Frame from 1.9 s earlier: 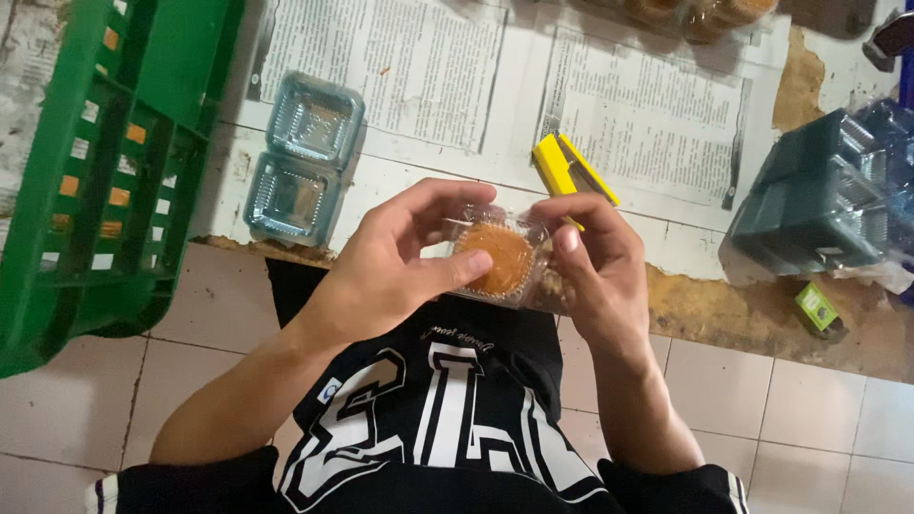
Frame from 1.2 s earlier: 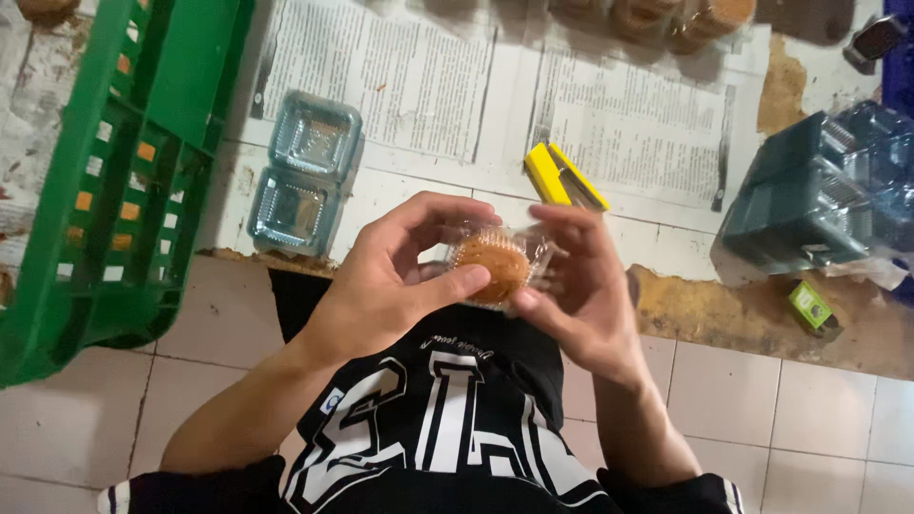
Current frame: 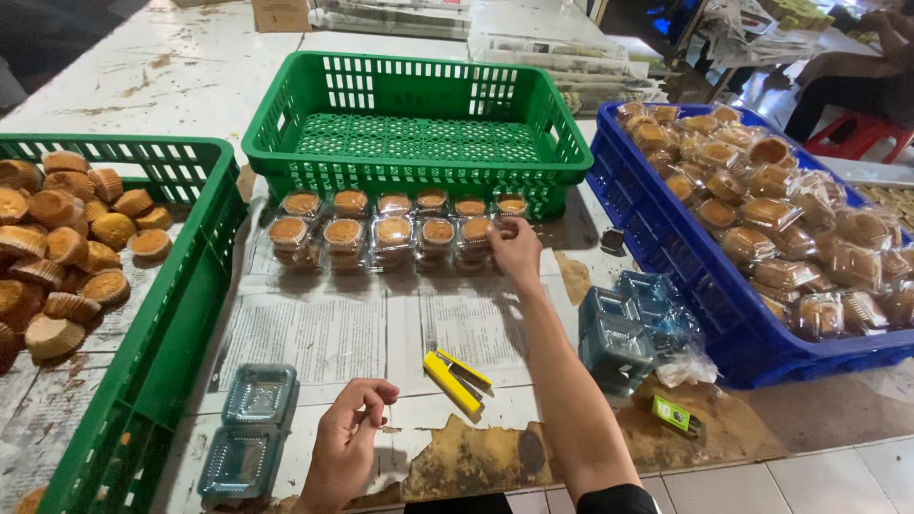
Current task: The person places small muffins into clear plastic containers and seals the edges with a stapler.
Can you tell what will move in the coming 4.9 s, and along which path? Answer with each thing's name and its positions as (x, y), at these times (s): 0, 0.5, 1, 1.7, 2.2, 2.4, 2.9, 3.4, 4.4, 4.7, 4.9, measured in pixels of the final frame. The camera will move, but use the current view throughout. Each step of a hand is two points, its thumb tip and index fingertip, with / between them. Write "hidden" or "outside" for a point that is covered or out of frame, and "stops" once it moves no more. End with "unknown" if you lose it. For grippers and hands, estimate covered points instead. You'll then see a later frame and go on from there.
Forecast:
clear plastic clamshell container: hidden hidden hidden hidden (256, 408) (254, 407) (249, 405) (246, 398) (325, 495) (309, 502) (297, 509)
left hand: (371, 418)/(375, 427) (374, 425)/(372, 435) (369, 426)/(365, 452) (363, 452)/(355, 477) (281, 439)/(239, 415) (281, 438)/(249, 416) (284, 439)/(254, 415) (239, 416)/(208, 403) (310, 462)/(304, 435) (291, 460)/(288, 460) (266, 462)/(272, 458)
right hand: (488, 226)/(500, 223) (495, 226)/(509, 220) (454, 373)/(457, 348) (410, 420)/(413, 383) (280, 375)/(281, 364) (276, 377)/(284, 367) (264, 376)/(273, 372) (289, 360)/(299, 356) (355, 402)/(359, 414) (338, 413)/(349, 423) (329, 402)/(339, 416)

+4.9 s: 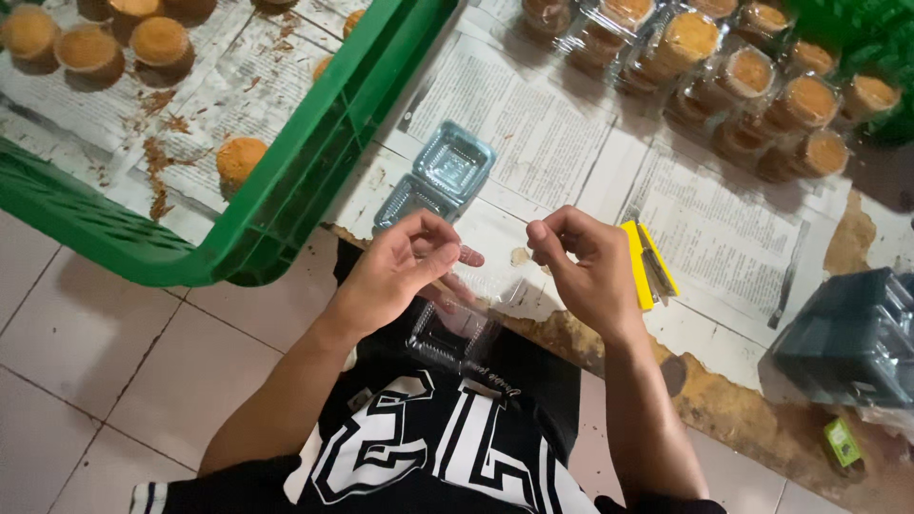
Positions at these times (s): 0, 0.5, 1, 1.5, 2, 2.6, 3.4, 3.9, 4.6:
clear plastic clamshell container: (463, 306) (248, 249) (132, 170) (153, 163) (171, 166) (284, 205) (533, 336) (551, 335) (543, 297)
small muffin in paper cup: hidden hidden (319, 76) (319, 76) (329, 69) outside (584, 306) (587, 306) (560, 264)
left hand: (459, 249)/(459, 246) (215, 186)/(224, 177) (74, 100)/(76, 120) (101, 108)/(102, 122) (114, 103)/(114, 117) (234, 157)/(222, 157) (530, 282)/(538, 261) (543, 291)/(554, 274) (533, 259)/(544, 233)
right hand: (533, 224)/(532, 243) (381, 165)/(390, 198) outside (311, 64)/(303, 39) (332, 57)/(340, 54) outside (558, 317)/(553, 268) (559, 310)/(570, 270) (627, 333)/(611, 296)

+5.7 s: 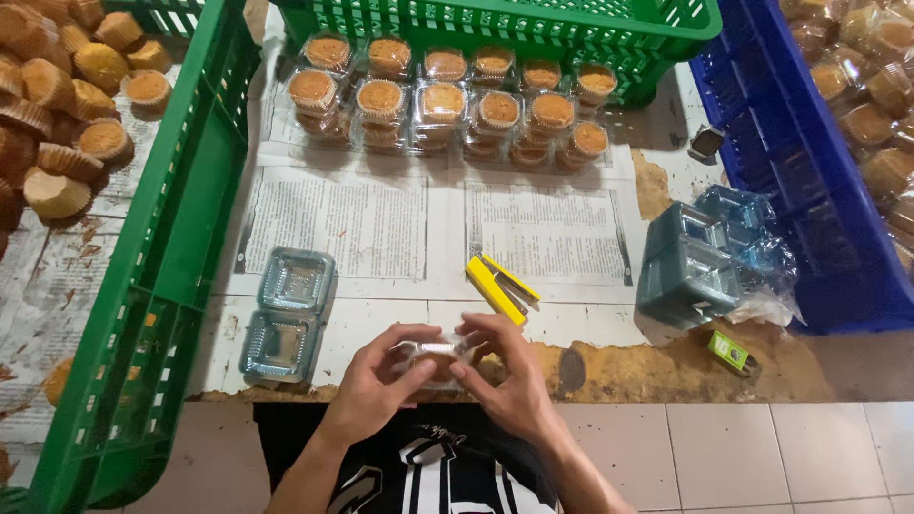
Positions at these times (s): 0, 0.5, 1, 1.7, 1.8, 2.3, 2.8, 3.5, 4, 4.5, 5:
clear plastic clamshell container: (434, 361) (427, 380) (424, 366) (425, 364) (425, 361) (418, 357) (416, 388) (417, 418) (419, 415) (426, 407) (422, 394)
small muffin in paper cup: (434, 366) (426, 381) (423, 368) (424, 366) (424, 363) (413, 359) (410, 389) (418, 416) (421, 415) (424, 407) (419, 393)
yellow stapler: (501, 288) (501, 288) (501, 288) (501, 288) (501, 288) (490, 285) (544, 302) (519, 370) (516, 369) (546, 353) (563, 341)
left hand: (434, 365)/(442, 335) (440, 376)/(448, 360) (429, 367)/(427, 334) (427, 369)/(417, 331) (433, 365)/(420, 322) (422, 358)/(410, 317) (418, 393)/(408, 341) (439, 430)/(421, 375) (445, 423)/(429, 376) (439, 414)/(428, 370) (432, 410)/(423, 371)
right hand: (454, 366)/(465, 319) (448, 364)/(460, 372) (448, 336)/(447, 347) (449, 332)/(451, 342) (443, 326)/(448, 330) (472, 301)/(502, 262) (546, 333)/(533, 273) (505, 417)/(497, 340) (490, 412)/(487, 354) (549, 393)/(533, 327) (536, 361)/(541, 321)

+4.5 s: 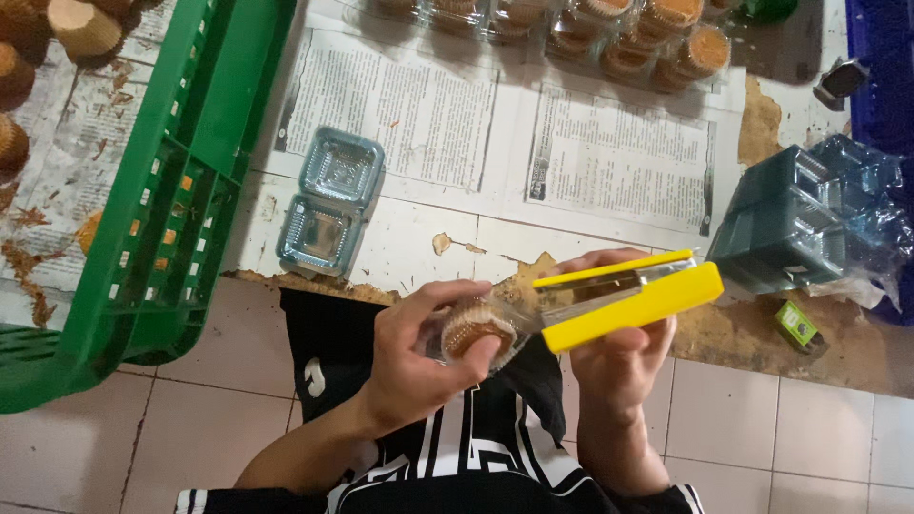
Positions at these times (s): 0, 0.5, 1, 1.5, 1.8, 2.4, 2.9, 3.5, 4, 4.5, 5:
clear plastic clamshell container: (477, 333) (474, 319) (486, 318) (492, 336) (493, 333) (486, 294) (481, 256) (470, 260) (470, 256) (478, 254) (508, 285)
small muffin in paper cup: (476, 333) (472, 317) (485, 318) (489, 337) (491, 335) (485, 294) (478, 250) (470, 261) (466, 260) (478, 248) (506, 281)
yellow stapler: (627, 298) (645, 289) (569, 367) (560, 388) (550, 397) (593, 265) (577, 262) (533, 303) (526, 297) (570, 278) (589, 309)
left hand: (491, 343)/(485, 294) (482, 336)/(480, 295) (499, 348)/(502, 328) (495, 367)/(507, 355) (499, 371)/(506, 354) (476, 307)/(476, 310) (473, 267)/(477, 265) (482, 291)/(484, 279) (477, 295)/(486, 283) (493, 275)/(495, 253) (478, 288)/(508, 261)
right hand: (633, 344)/(620, 267) (615, 306)/(627, 262) (520, 343)/(530, 320) (511, 354)/(528, 340) (513, 358)/(534, 340) (550, 267)/(595, 244) (554, 285)/(580, 228) (531, 316)/(525, 283) (526, 310)/(515, 283) (569, 280)/(559, 255) (532, 313)/(553, 282)

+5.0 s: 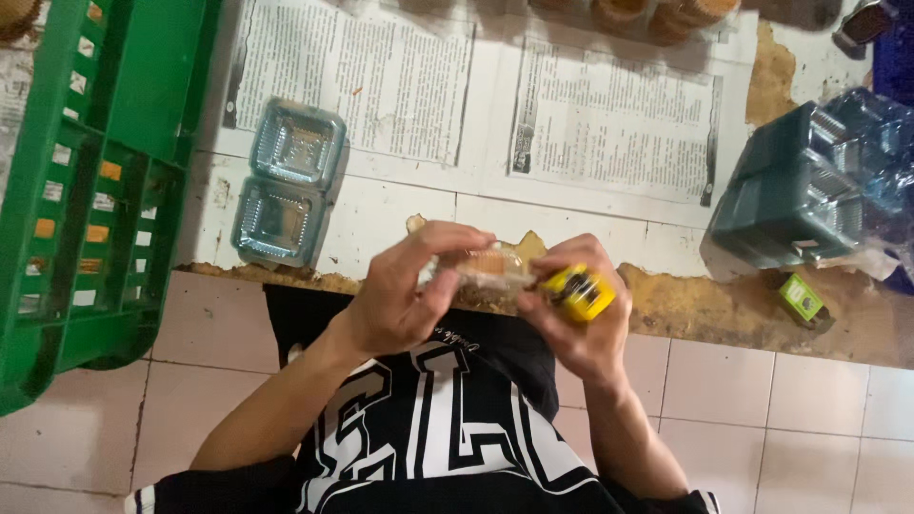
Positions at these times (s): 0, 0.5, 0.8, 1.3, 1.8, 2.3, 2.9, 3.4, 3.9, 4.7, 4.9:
clear plastic clamshell container: (488, 268) (488, 298) (491, 309) (518, 319) (538, 316) (524, 311) (518, 324) (546, 325) (550, 331) (546, 323) (561, 319)
small muffin in paper cup: (486, 264) (486, 295) (491, 307) (518, 318) (538, 315) (525, 307) (518, 321) (546, 326) (552, 332) (547, 320) (562, 316)
yellow stapler: (578, 291) (550, 387) (541, 395) (556, 413) (581, 409) (570, 401) (559, 412) (564, 403) (570, 413) (572, 403) (575, 405)
left hand: (453, 274)/(486, 242) (486, 338)/(480, 321) (494, 342)/(485, 326) (517, 350)/(516, 328) (530, 367)/(524, 332) (517, 361)/(518, 346) (514, 367)/(516, 356) (533, 366)/(543, 349) (543, 370)/(550, 358) (540, 365)/(547, 350) (547, 360)/(556, 350)
right hand: (516, 298)/(539, 263) (518, 336)/(532, 326) (512, 344)/(524, 337) (532, 357)/(537, 349) (559, 353)/(567, 347) (554, 347)/(555, 343) (548, 352)/(547, 352) (574, 360)/(566, 350) (588, 375)/(574, 362) (566, 366)/(572, 362) (595, 372)/(583, 363)

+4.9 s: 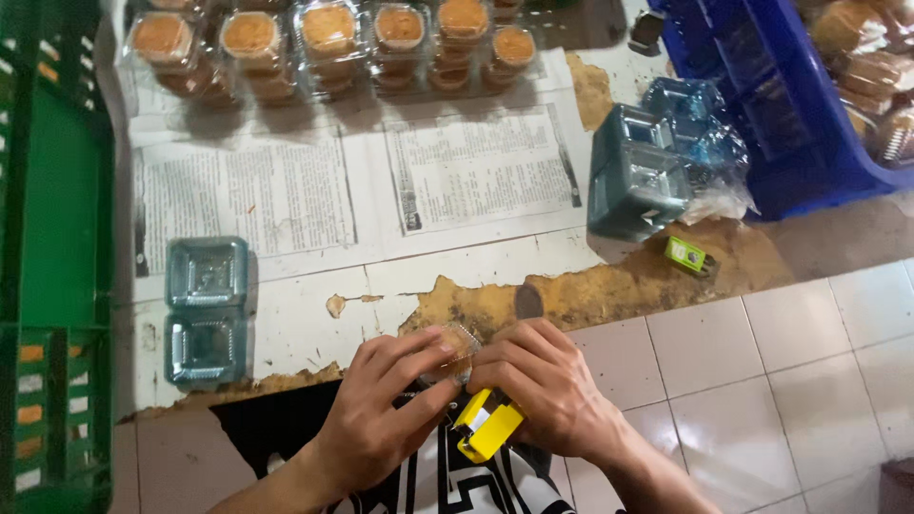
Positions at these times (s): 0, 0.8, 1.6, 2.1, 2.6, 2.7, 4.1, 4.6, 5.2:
clear plastic clamshell container: (447, 354) (474, 446) (491, 384) (565, 440) (538, 364) (537, 348) (704, 436) (669, 431) (569, 389)
small muffin in paper cup: (447, 351) (474, 446) (490, 387) (562, 439) (535, 366) (532, 349) (703, 434) (668, 428) (563, 386)
yellow stapler: (487, 424) (523, 510) (498, 260) stops
left hand: (450, 393)/(455, 382) (457, 462)/(456, 458) (477, 389)/(487, 378) (536, 436)/(527, 432) (513, 358)/(503, 351) (515, 342)/(503, 337) (683, 423)/(655, 406) (650, 414)/(627, 401) (541, 388)/(526, 382)
right hand: (478, 390)/(476, 385) (506, 496)/(505, 489) (496, 391)/(501, 357) (564, 450)/(549, 407) (539, 361)/(524, 330) (539, 342)/(524, 315) (706, 433)/(685, 395) (675, 426)/(656, 388) (570, 391)/(549, 359)

